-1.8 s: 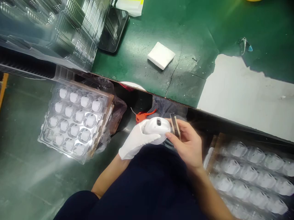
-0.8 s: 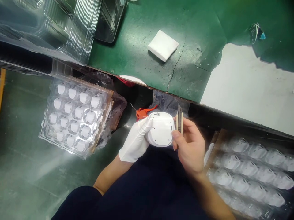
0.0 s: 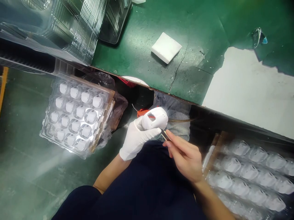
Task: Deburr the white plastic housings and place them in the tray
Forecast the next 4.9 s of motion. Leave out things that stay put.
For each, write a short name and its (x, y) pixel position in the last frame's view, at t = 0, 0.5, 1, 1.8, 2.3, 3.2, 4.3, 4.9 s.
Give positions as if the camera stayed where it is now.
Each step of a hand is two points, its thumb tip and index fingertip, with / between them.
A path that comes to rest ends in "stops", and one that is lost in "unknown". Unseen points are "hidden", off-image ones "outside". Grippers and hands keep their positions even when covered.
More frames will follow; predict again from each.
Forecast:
white plastic housing: (155, 119) (155, 120) (155, 120) (155, 122) (160, 125) (155, 125) (153, 126) (156, 127)
metal utility knife: (166, 136) (164, 138) (164, 139) (163, 140) (180, 125) (160, 136) (175, 131) (165, 128)
left hand: (162, 129)/(158, 117) (162, 129)/(158, 120) (163, 128)/(157, 120) (162, 128)/(152, 129) (151, 114)/(161, 113) (164, 149)/(150, 108) (165, 150)/(151, 110) (168, 151)/(160, 114)
right hand: (168, 142)/(166, 130) (167, 143)/(163, 132) (166, 144)/(162, 132) (166, 145)/(158, 134) (170, 130)/(172, 125) (167, 141)/(159, 132) (166, 135)/(160, 128) (155, 136)/(156, 142)

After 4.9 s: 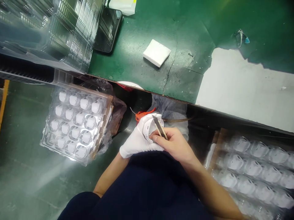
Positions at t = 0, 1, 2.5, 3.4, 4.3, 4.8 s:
white plastic housing: (152, 128) (153, 130) (134, 127) (129, 118) (134, 115) (133, 113)
metal utility knife: (160, 128) (161, 130) (221, 76) (220, 83) stops
orange air blow gun: (143, 115) (143, 115) (143, 115) (164, 137) (177, 137) (180, 134)
left hand: (165, 150)/(156, 115) (167, 153)/(160, 117) (129, 142)/(133, 111) (128, 111)/(130, 110) (133, 110)/(134, 111) (131, 108)/(132, 108)
right hand: (151, 136)/(153, 143) (152, 142)/(154, 145) (216, 83)/(226, 73) (179, 136)/(181, 141) (189, 136)/(188, 142) (187, 134)/(188, 142)

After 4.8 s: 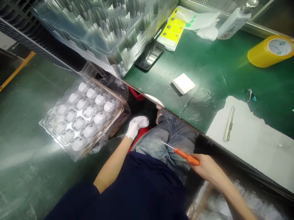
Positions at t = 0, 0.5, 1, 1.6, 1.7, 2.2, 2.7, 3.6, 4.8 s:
white plastic housing: (142, 122) (143, 125) (133, 121) (147, 127) (152, 132) (153, 143) (157, 140) (155, 144) (159, 142)
orange air blow gun: (187, 157) (192, 156) (186, 154) (159, 133) (159, 132) (155, 130) stops
left hand: (143, 118)/(143, 118) (146, 125)/(144, 122) (133, 116)/(134, 116) (157, 135)/(152, 127) (162, 136)/(159, 130) (162, 134)/(166, 135) (175, 150)/(171, 140) (162, 138)/(169, 135) (164, 135)/(166, 131)
right hand: (191, 159)/(190, 167) (197, 160)/(197, 168) (190, 158)/(188, 163) (164, 136)/(163, 127) (168, 136)/(166, 125) (176, 139)/(167, 135) (182, 152)/(186, 133) (185, 143)/(182, 135) (177, 139)/(170, 134)

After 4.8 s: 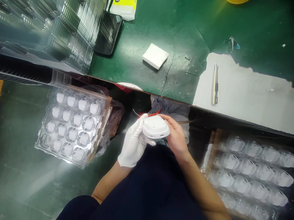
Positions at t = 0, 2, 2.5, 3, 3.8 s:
white plastic housing: (156, 127) hidden hidden outside outside
clear plastic blister tray: (46, 24) (46, 24) (46, 24) (46, 24) outside

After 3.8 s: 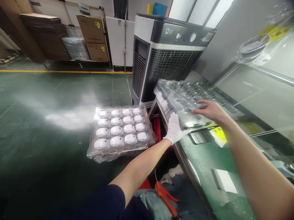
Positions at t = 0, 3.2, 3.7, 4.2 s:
clear plastic blister tray: (195, 103) (124, 108) (123, 126) (122, 128)
left hand: (191, 133)/(177, 114) (80, 126)/(81, 123) unknown
right hand: (191, 109)/(196, 103) (162, 124)/(163, 118) (155, 138)/(155, 136) (158, 138)/(158, 137)

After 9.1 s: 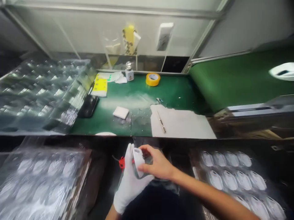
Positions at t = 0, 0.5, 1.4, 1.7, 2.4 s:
metal utility knife: (161, 122) (158, 117) (130, 170) (129, 172) (128, 174)
white plastic housing: (138, 161) (132, 167) (126, 163) stops
left hand: (144, 167)/(127, 147) (125, 162)/(127, 152) (129, 167)/(121, 152) stops
right hand: (137, 167)/(137, 151) (157, 122)/(159, 118) (138, 177)/(128, 168) (139, 178)/(127, 169) (139, 179)/(126, 172)

